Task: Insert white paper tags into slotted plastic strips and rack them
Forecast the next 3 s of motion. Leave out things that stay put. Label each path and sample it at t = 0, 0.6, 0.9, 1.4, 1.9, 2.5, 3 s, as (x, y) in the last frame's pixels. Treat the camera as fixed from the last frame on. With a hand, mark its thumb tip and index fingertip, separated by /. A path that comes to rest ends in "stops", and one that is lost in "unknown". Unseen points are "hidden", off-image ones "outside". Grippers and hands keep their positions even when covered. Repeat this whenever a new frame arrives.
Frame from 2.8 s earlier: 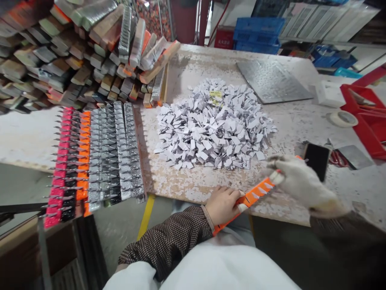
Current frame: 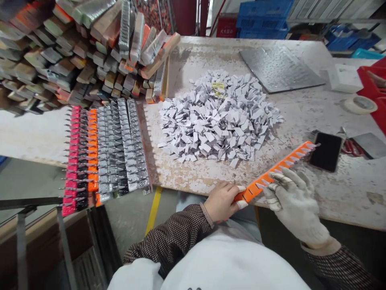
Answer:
right hand: (266, 190)/(267, 190) (264, 189)/(268, 191) (265, 188)/(265, 189) (264, 186)/(266, 188) (263, 186)/(263, 188) (259, 188)/(262, 187) (256, 187)/(262, 189)

